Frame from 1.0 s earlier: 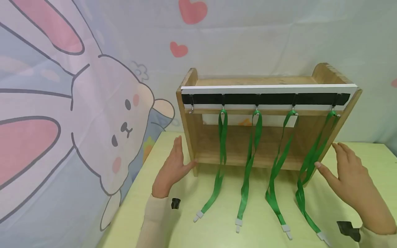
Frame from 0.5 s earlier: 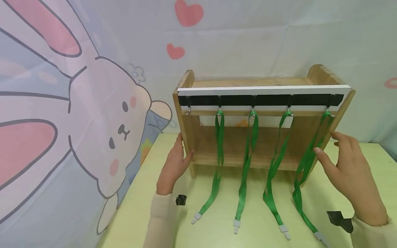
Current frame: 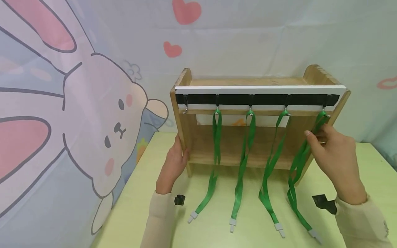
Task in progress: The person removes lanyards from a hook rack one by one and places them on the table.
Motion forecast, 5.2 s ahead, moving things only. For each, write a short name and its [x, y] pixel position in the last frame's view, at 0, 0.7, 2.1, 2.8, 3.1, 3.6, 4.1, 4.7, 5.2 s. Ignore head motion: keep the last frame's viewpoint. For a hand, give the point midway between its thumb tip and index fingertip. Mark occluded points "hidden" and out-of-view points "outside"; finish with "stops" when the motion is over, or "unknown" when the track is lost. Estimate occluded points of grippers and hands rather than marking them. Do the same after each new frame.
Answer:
green lanyard: [296, 174] [299, 174] [310, 193] [305, 208] [302, 214] [296, 210] [296, 211] [291, 207] [291, 207]
right hand: [301, 135] [306, 131] [312, 159] [299, 180] [292, 188] [283, 197] [285, 199] [292, 187] [296, 161]

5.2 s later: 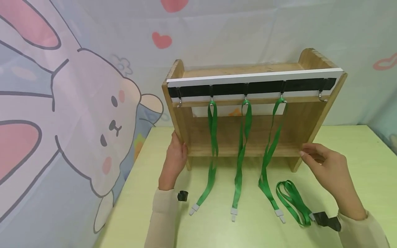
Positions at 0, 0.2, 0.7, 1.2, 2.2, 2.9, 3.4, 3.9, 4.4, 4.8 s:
green lanyard: [267, 160] [267, 160] [267, 160] [265, 159] [272, 162] [270, 175] [268, 186] [262, 194] [259, 196] [258, 195]
right hand: [293, 149] [291, 142] [277, 130] [262, 127] [271, 131] [268, 152] [261, 165] [253, 180] [256, 188] [258, 188]

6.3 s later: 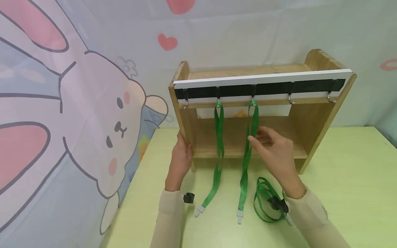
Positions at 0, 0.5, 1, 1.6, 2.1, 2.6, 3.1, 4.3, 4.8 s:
green lanyard: [247, 158] [244, 158] [245, 158] [245, 169] [238, 183] [237, 195] [232, 197] [227, 199] [227, 199]
right hand: [248, 134] [240, 130] [245, 129] [240, 152] [235, 170] [236, 188] [231, 191] [237, 176] [230, 151]

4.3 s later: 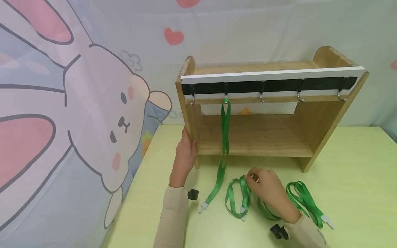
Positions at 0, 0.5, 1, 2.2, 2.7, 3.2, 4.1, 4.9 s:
green lanyard: [225, 156] [225, 156] [225, 156] [222, 161] [215, 171] [212, 178] [207, 185] [207, 192]
right hand: [241, 174] [235, 148] [228, 136] [215, 131] [203, 141] [201, 157] [201, 180] [205, 191]

